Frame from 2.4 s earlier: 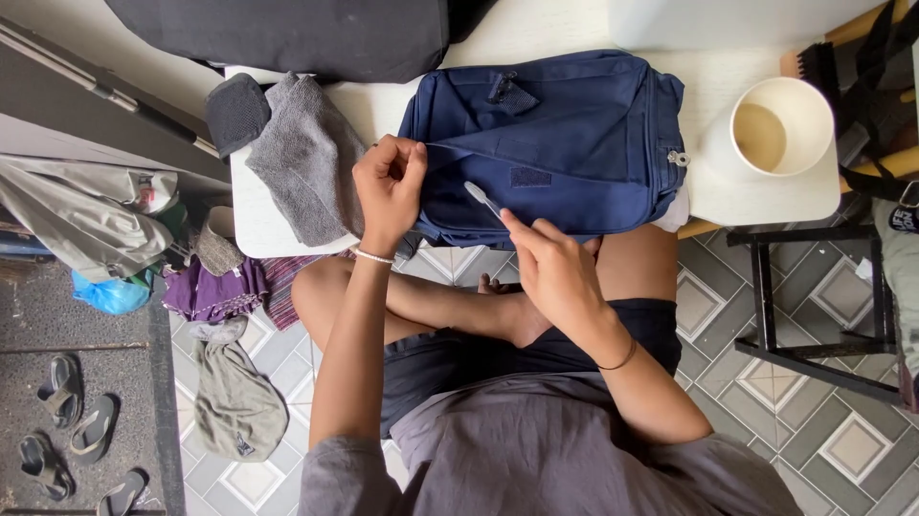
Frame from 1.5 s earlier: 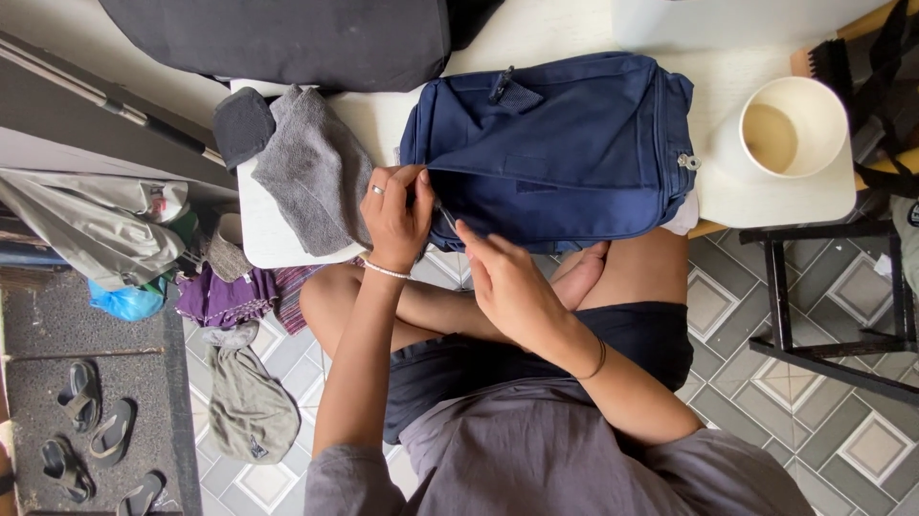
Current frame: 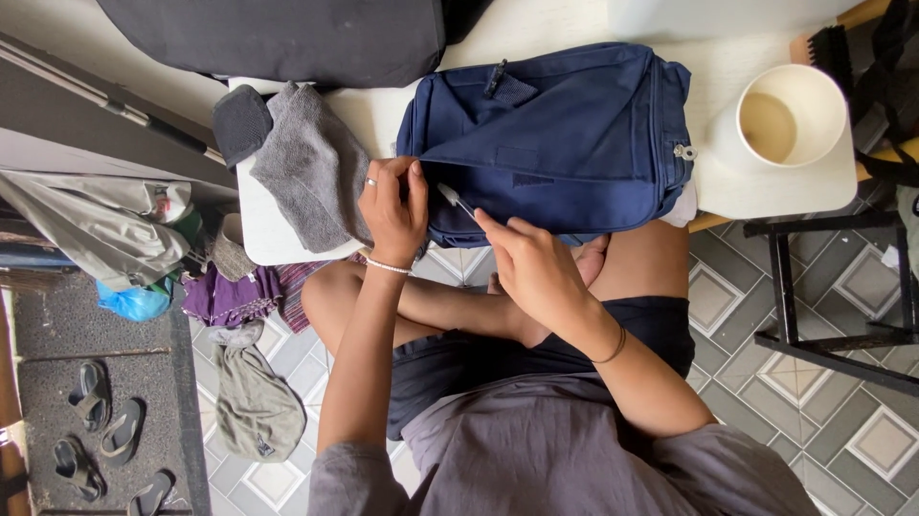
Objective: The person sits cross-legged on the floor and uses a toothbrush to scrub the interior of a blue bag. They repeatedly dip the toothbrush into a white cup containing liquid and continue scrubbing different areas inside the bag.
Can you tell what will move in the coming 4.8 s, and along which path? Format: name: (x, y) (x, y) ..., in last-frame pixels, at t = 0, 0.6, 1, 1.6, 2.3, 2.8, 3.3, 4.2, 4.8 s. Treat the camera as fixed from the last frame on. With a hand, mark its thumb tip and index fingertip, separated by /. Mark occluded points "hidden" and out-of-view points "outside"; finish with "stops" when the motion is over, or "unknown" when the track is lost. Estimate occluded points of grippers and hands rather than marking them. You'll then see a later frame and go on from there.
toothbrush: (470, 211) (472, 197) (484, 184) (490, 199) (514, 228) (515, 214) (515, 206) (538, 219) (491, 208)
right hand: (501, 240)/(473, 214) (502, 238)/(480, 204) (513, 222)/(492, 192) (520, 239)/(498, 205) (544, 267)/(522, 235) (541, 256)/(523, 222) (541, 250)/(524, 212) (568, 248)/(541, 223) (520, 236)/(494, 209)

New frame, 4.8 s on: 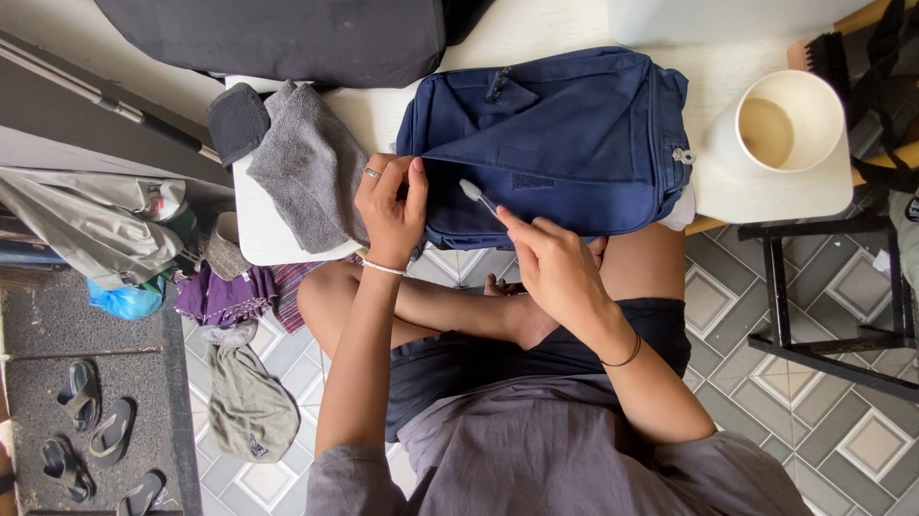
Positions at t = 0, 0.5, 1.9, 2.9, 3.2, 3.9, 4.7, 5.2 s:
toothbrush: (491, 208) (483, 203) (520, 203) (505, 204) (491, 234) (554, 240) (772, 142) (778, 138)
navy blue bag: (541, 146) (543, 145) (539, 144) (544, 146) (545, 143) (550, 146) (560, 148) (560, 150)
left hand: (414, 158)/(418, 170) (412, 158)/(419, 170) (409, 155)/(416, 167) (412, 156)/(418, 168) (411, 156)/(418, 170) (417, 151)/(423, 164) (499, 186)/(495, 164) (518, 170)/(507, 159)
right hand: (520, 237)/(494, 209) (508, 232)/(481, 203) (547, 236)/(525, 209) (526, 236)/(508, 206) (526, 265)/(498, 236) (585, 268)/(557, 242) (797, 144)/(779, 155) (817, 150)/(788, 153)

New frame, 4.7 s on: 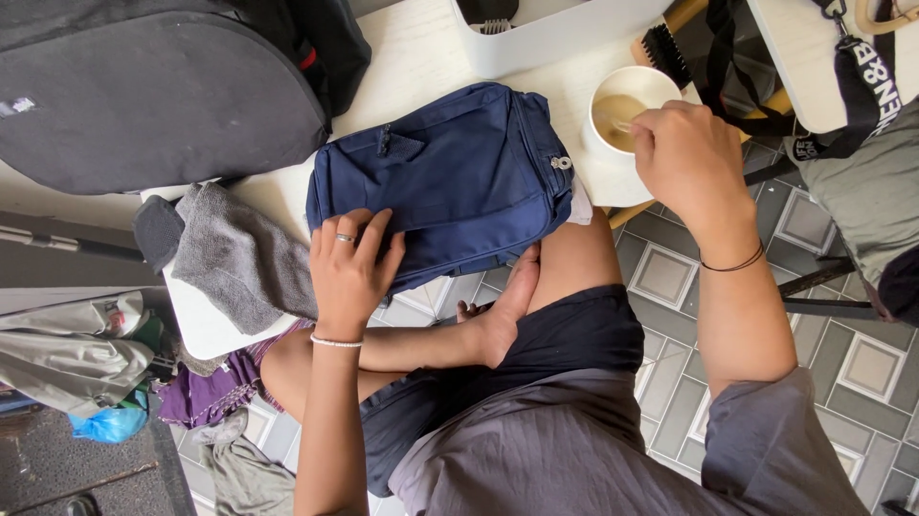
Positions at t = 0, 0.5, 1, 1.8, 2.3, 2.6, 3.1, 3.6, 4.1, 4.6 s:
toothbrush: (629, 130) (628, 127) (637, 125) (427, 251) (439, 257) (429, 241) (425, 246) (398, 254) (387, 252) (389, 257)
left hand: (398, 230)/(388, 212) (409, 213)/(397, 205) (380, 219)/(402, 209) (343, 214)/(359, 212) (345, 205)/(337, 204) stops
right hand: (647, 127)/(640, 139) (659, 131)/(642, 137) (666, 129)/(645, 128) (459, 275)/(437, 257) (467, 289)/(449, 266) (457, 279)/(441, 251) (452, 274)/(435, 248) (429, 285)/(408, 261) (415, 276)/(395, 262) (424, 276)/(406, 264)

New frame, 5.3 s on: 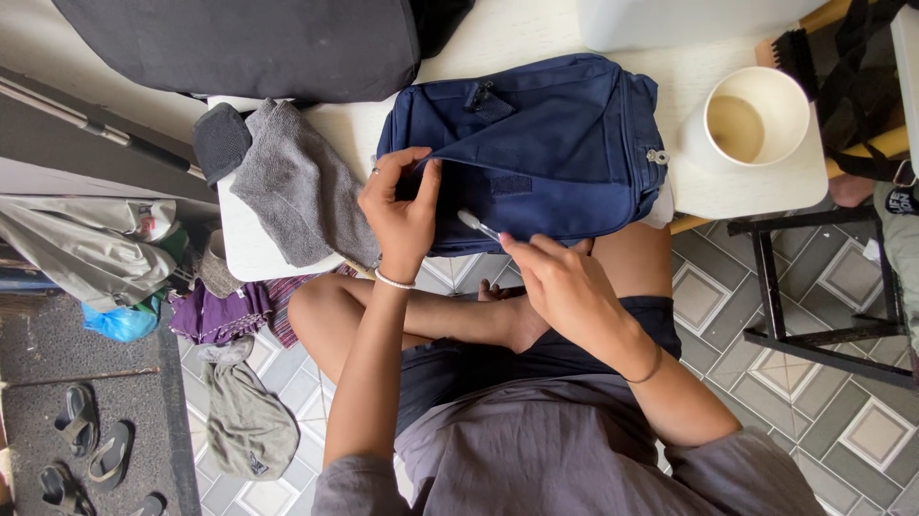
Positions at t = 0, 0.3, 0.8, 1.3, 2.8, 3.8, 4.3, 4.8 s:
toothbrush: (491, 234) (521, 236) (531, 217) (541, 215) (526, 246) (538, 240) (560, 223) (565, 220)
left hand: (432, 157)/(429, 152) (435, 155)/(437, 152) (445, 158)/(446, 151) (444, 159)/(447, 159) (442, 158)/(444, 158) (442, 158)/(444, 160) (442, 157)/(442, 158) (453, 166)/(453, 161)
right hand: (523, 258)/(502, 250) (556, 258)/(536, 254) (562, 240)/(541, 235) (570, 233)/(554, 233) (565, 268)/(536, 250) (570, 259)/(542, 246) (592, 249)/(567, 229) (587, 248)/(570, 225)

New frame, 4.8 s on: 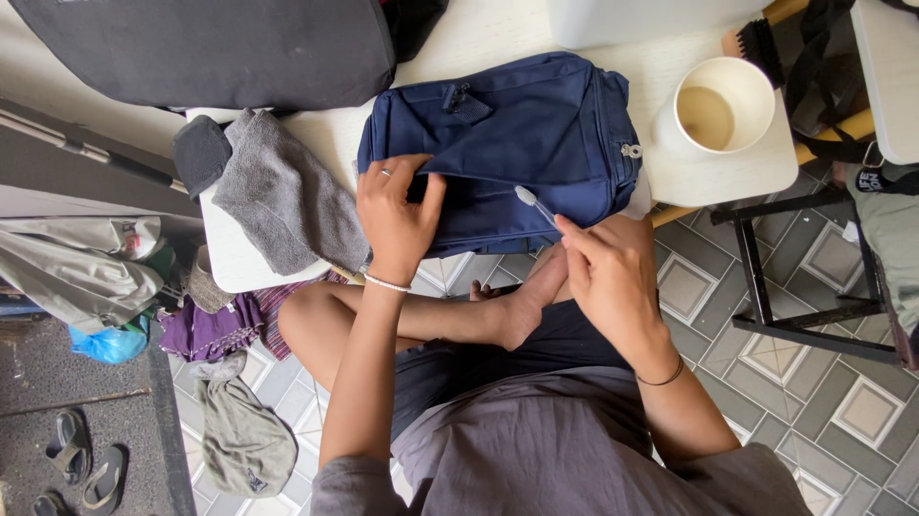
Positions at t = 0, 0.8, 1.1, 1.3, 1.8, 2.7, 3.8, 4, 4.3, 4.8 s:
toothbrush: (547, 214) (540, 230) (512, 240) (507, 242) (528, 243) (564, 188) (561, 190) stops
navy blue bag: (498, 155) (500, 156) (499, 157) (501, 157) (501, 156) (499, 152) (507, 182) (515, 176) stops
left hand: (434, 167)/(434, 162) (436, 162)/(433, 173) (436, 161)/(433, 172) (437, 162)/(434, 172) (434, 160)/(431, 170) (415, 144)/(415, 137) (420, 159)/(418, 179) (426, 158)/(419, 175) (466, 181)/(438, 181) (454, 157)/(438, 166)
right hand: (570, 240)/(552, 218) (561, 282)/(548, 243) (542, 277)/(519, 248) (542, 274)/(512, 248) (565, 257)/(535, 246) (581, 212)/(569, 188) (582, 215)/(566, 195) (587, 218)/(572, 196) (580, 223)/(573, 202) (583, 225)/(570, 202)

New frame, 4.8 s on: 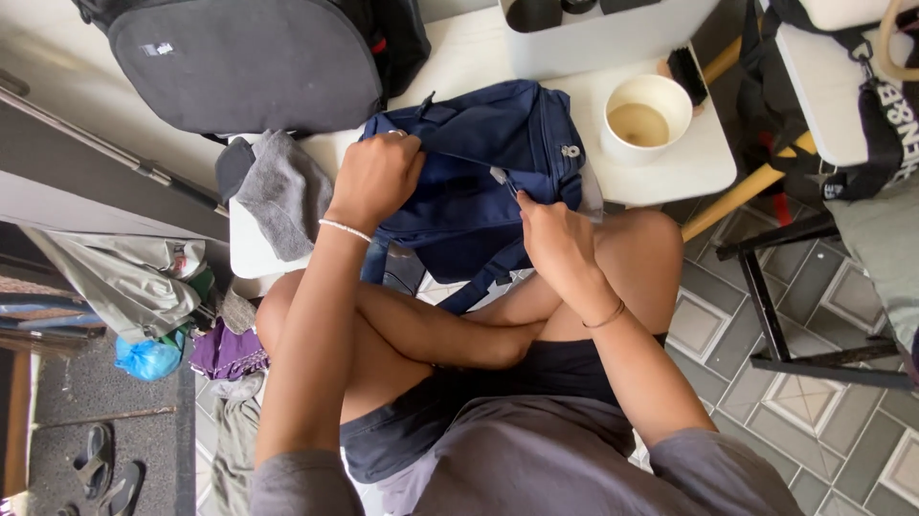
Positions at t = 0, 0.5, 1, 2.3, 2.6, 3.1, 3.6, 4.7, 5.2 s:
toothbrush: (513, 188) (503, 176) (461, 159) hidden hidden hidden hidden (650, 113) (626, 126)
navy blue bag: (474, 172) (461, 157) (436, 139) (445, 138) (443, 138) (438, 136) (440, 136) (450, 146) (446, 133)
left hand: (418, 156)/(406, 163) (419, 127)/(413, 127) (423, 144)/(421, 127) (397, 148)/(398, 117) (398, 151)/(398, 121) (400, 159)/(403, 128) (393, 150)/(393, 125) (396, 158)/(387, 142) (433, 154)/(438, 130)
right hand: (527, 211)/(519, 195) (519, 196)/(512, 181) (473, 178)/(460, 160) (441, 172)/(430, 160) (423, 177)/(414, 171) (410, 153)/(411, 144) (449, 188)/(433, 170) (670, 129)/(661, 120) (646, 132)/(633, 132)

